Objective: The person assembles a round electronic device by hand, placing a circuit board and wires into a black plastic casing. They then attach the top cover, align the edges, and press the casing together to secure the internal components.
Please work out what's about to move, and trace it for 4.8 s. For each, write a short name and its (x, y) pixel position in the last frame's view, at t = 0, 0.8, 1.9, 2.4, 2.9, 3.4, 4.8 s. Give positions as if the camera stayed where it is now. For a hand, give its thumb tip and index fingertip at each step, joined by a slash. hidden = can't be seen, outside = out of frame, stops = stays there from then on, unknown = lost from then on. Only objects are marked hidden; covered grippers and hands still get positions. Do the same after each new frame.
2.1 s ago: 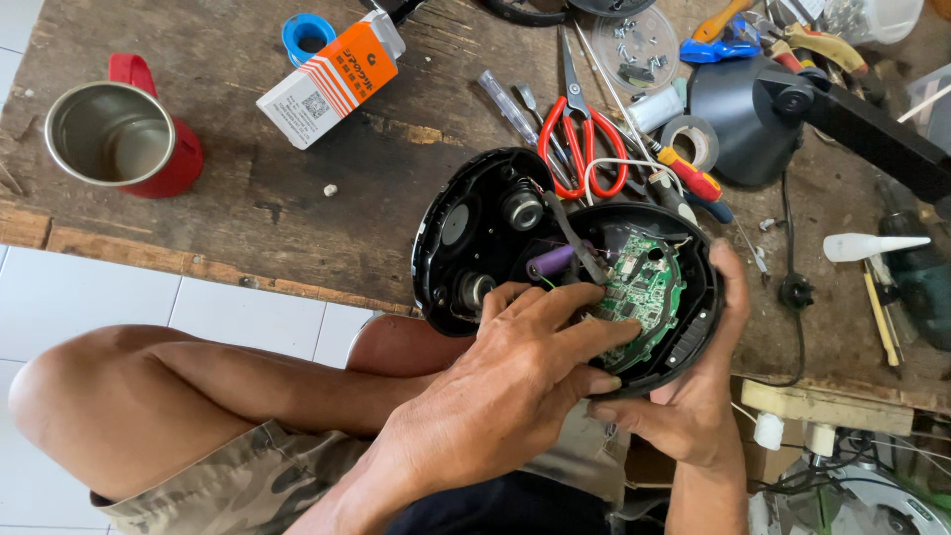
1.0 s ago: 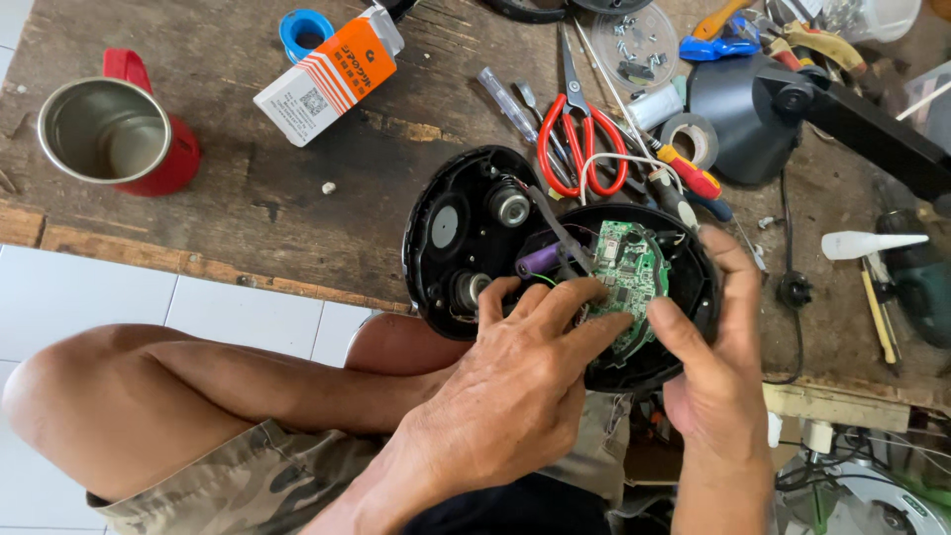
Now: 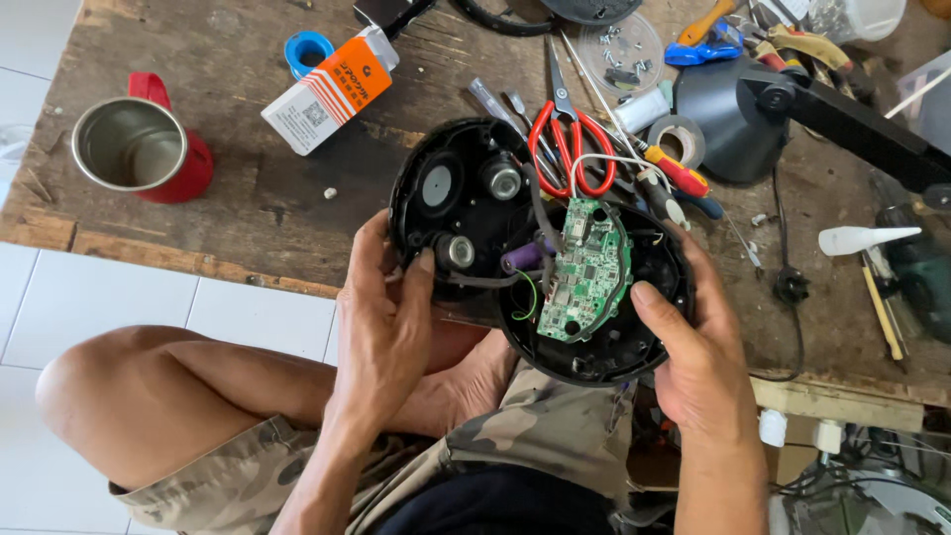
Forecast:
black domed casing cover: (602, 294) (538, 263) (561, 277) (550, 269) (547, 267) (535, 258) (528, 279)
round black casing half with speakers: (464, 205) (414, 145) (405, 142) stops
green circuit board: (585, 272) (501, 177) (455, 184) (455, 184) (455, 184) (455, 184) (497, 220)
white cable: (615, 158) (615, 158) (666, 262) (658, 261) (664, 266) (600, 161) (600, 161)
left hand: (422, 257)/(407, 215) (388, 202)/(350, 154) (498, 352)/(528, 321) (513, 344)/(531, 325) (503, 344)/(520, 323) (506, 339)/(500, 320) (436, 256)/(457, 239)
right hand: (640, 290)/(663, 223) (627, 299)/(627, 220) (554, 298)/(562, 281) (533, 301)/(545, 286) (544, 295)/(545, 301) (607, 285)/(605, 267) (628, 284)/(608, 220)

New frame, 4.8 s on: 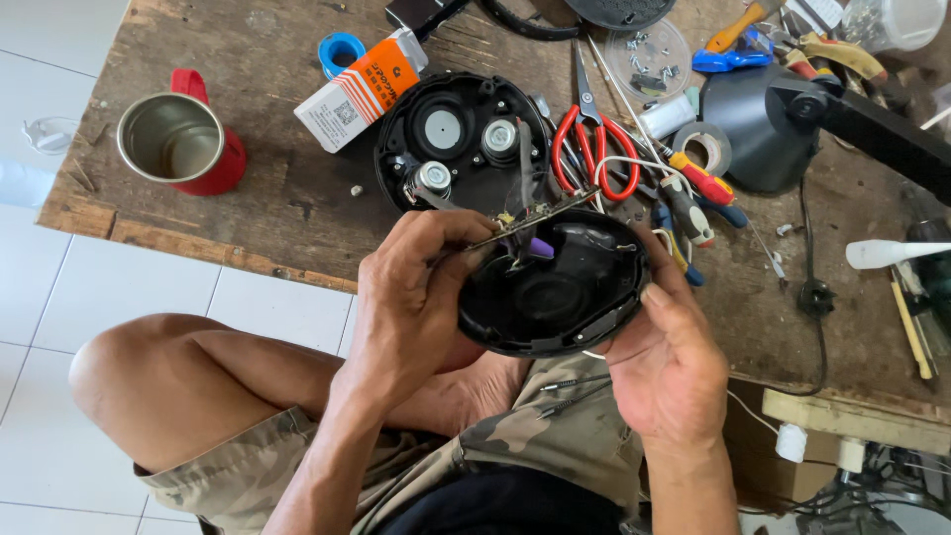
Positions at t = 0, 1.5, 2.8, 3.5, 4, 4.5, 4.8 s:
black domed casing cover: (553, 282) (512, 302) (498, 306) (505, 305) (492, 300) (499, 297) (501, 298)
round black casing half with speakers: (461, 149) (619, 187) (583, 271) (586, 267) (582, 266) (583, 244) (587, 247)
green circuit board: (528, 223) (565, 325) (517, 341) (523, 342) (535, 339) stops
left hand: (464, 257)/(486, 241) (497, 365)/(507, 358) (441, 301)/(424, 258) (465, 298)/(464, 271) (508, 349)/(496, 325) (509, 328)/(490, 321) (511, 329)/(489, 326)
right hand: (653, 292)/(634, 228) (649, 179)/(660, 135) (633, 241)/(644, 224) (638, 252)/(649, 234) (628, 249)/(637, 237) (615, 218)/(628, 200) (591, 267)/(613, 204)

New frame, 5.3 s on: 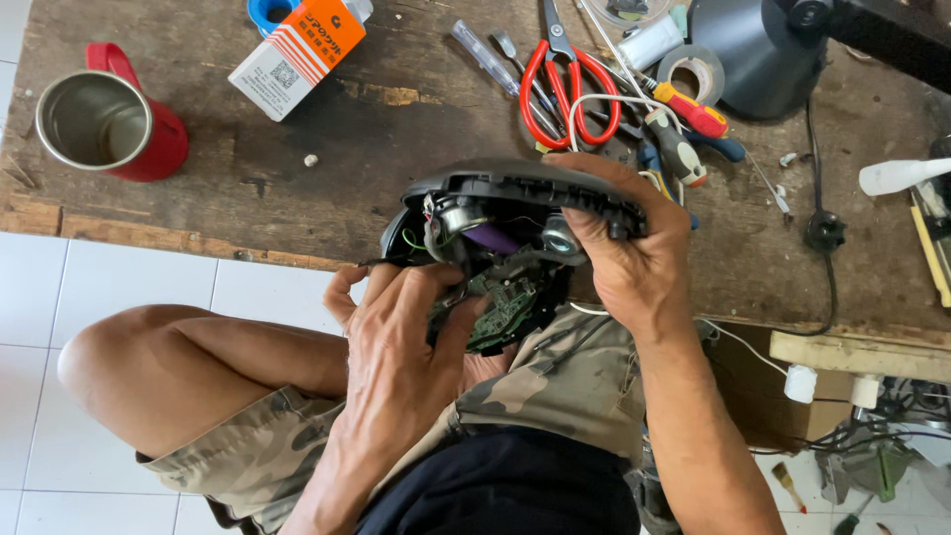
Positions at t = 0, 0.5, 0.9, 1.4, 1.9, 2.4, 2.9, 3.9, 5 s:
black domed casing cover: (464, 265) (461, 266) (461, 268) (460, 267) (460, 258) (450, 246) (450, 276) (475, 286) (480, 219)
round black casing half with speakers: (528, 205) (526, 200) (528, 203) (527, 202) (538, 194) (531, 229) (519, 245) (535, 252) (599, 186)
green circuit board: (505, 305) (500, 304) (495, 309) (496, 310) (504, 310) (495, 310) (486, 290) hidden (578, 181)
left hand: (482, 299)/(458, 287) (452, 312)/(450, 294) (449, 302)/(445, 299) (443, 298)/(441, 284) (498, 369)/(489, 278) (501, 363)/(466, 290) (500, 334)/(437, 276) (532, 308)/(444, 234) (540, 325)/(421, 218)
right hand: (565, 198)/(557, 168) (567, 191)/(572, 161) (567, 193)/(568, 166) (563, 200)/(566, 163) (568, 212)/(573, 140) (550, 255)/(543, 205) (545, 287)/(535, 192) (520, 338)/(555, 203) (584, 209)/(632, 177)

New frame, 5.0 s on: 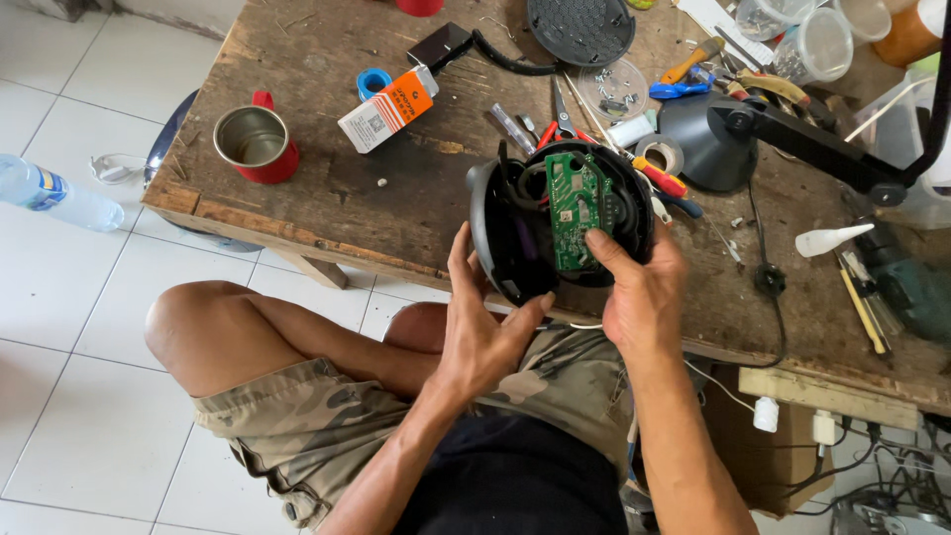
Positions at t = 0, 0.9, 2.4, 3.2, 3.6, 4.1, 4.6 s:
black domed casing cover: (505, 230) (509, 192) (532, 162) (564, 163) stops
round black casing half with speakers: (591, 213) (594, 212) (539, 270) (546, 278) (543, 283) (539, 280) (547, 286)
green circuit board: (576, 211) (581, 203) (546, 238) (552, 248) (557, 252) (569, 255) (560, 261)
left hand: (545, 305)/(463, 226) (509, 272)/(452, 199) (465, 190)/(459, 159) (496, 224)/(471, 174) (539, 316)/(487, 242) (535, 319)/(487, 242) (545, 296)/(540, 227)
right hand: (581, 223)/(613, 203) (580, 223)/(615, 210) (611, 271)/(636, 250) (602, 235)/(608, 208) (603, 239)/(607, 213) (613, 244)/(613, 218) (607, 253)/(623, 223)

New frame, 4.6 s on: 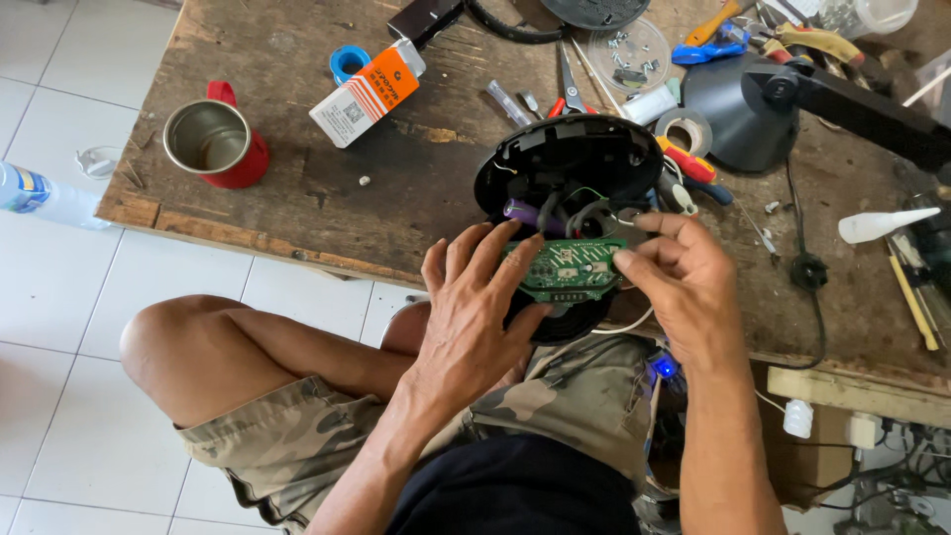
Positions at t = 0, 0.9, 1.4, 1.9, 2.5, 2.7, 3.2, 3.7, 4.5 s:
black domed casing cover: (569, 168) (565, 203) (572, 198) (571, 178) (566, 207) (567, 227) (564, 240) (561, 242) (557, 243)
round black casing half with speakers: (553, 290) (551, 292) (549, 288) (545, 284) (551, 292) (546, 302) (544, 311) (540, 315) (537, 319)
green circuit board: (566, 267) (564, 287) (560, 279) (556, 274) (554, 289) (553, 304) (548, 320) (549, 320) (540, 322)
left hand: (548, 312)/(541, 235) (543, 320)/(544, 268) (543, 316)/(544, 258) (538, 311)/(546, 251) (528, 320)/(537, 263) (531, 327)/(526, 287) (529, 334)/(518, 312) (533, 330)/(515, 320) (529, 337)/(499, 324)
right hand: (620, 259)/(639, 222) (632, 183)/(609, 172) (630, 197)/(610, 169) (632, 185)/(612, 146) (640, 220)/(599, 173) (633, 236)/(604, 188) (616, 262)/(614, 191) (617, 277)/(612, 198) (623, 287)/(615, 199)

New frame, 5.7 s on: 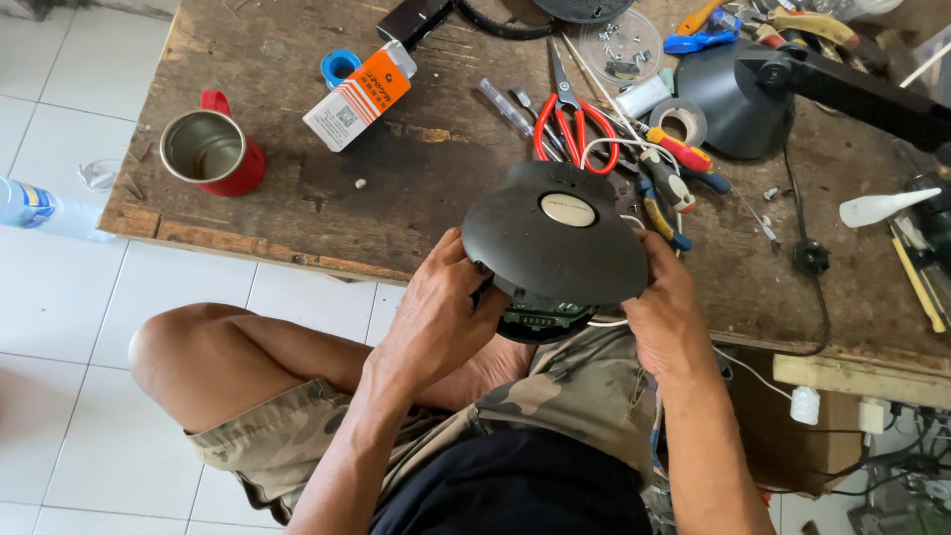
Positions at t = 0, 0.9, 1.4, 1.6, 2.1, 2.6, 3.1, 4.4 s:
black domed casing cover: (556, 235) (550, 217) (555, 220) (559, 225) (548, 238) (548, 241) (542, 250) (543, 247)
round black casing half with speakers: (538, 312) (532, 306) (534, 309) (538, 315) (525, 316) (526, 321) (524, 329) (530, 328)
green circuit board: (542, 314) (542, 291) (537, 299) (537, 306) (529, 313) (533, 319) (534, 330) (531, 328)
left hand: (499, 283)/(495, 288) (499, 266)/(494, 265) (515, 278)/(491, 282) (521, 289)/(497, 287) (487, 338)/(458, 262) (508, 334)/(481, 306) (494, 330)/(475, 330) (475, 309)/(485, 311)
right hand: (584, 266)/(601, 233) (583, 293)/(617, 258) (563, 288)/(574, 247) (554, 287)/(567, 242) (564, 296)/(593, 235) (564, 306)/(587, 242) (554, 312)/(578, 243) (566, 306)/(581, 255)

